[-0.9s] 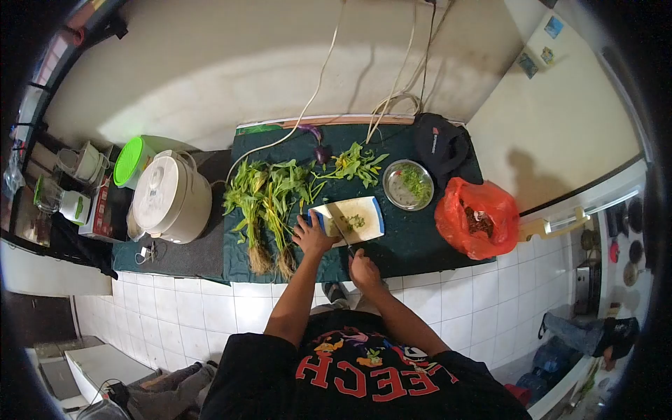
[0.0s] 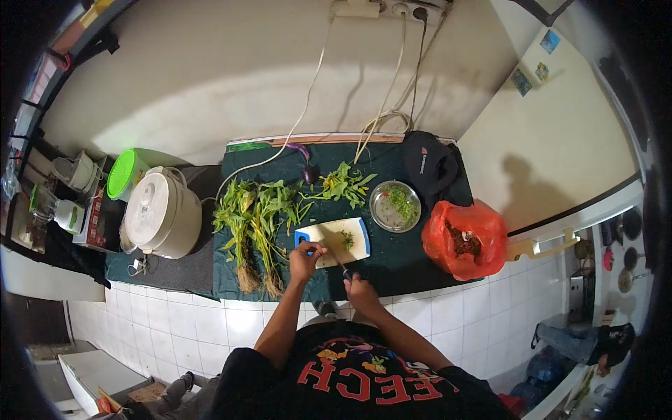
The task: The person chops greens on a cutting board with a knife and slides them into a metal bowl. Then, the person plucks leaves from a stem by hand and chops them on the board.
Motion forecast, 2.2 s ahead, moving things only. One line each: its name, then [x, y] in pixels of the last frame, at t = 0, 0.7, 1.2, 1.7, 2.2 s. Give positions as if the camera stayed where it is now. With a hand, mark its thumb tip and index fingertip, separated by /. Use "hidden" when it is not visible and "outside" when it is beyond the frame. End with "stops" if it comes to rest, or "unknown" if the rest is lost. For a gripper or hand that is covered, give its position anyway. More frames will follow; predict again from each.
white cutting board with blue ends: [333, 243] [333, 243] [333, 242] [349, 214] [362, 219]
kitchen knife with dark handle: [339, 262] [351, 263] [355, 261] [391, 231] [385, 234]
left hand: [324, 249]/[319, 250] [300, 247]/[294, 241] [302, 245]/[304, 244] [316, 221]/[318, 218] [330, 223]/[333, 219]
right hand: [345, 281]/[354, 280] [368, 289]/[377, 286] [374, 286]/[383, 282] [395, 254]/[404, 255] [400, 258]/[408, 260]

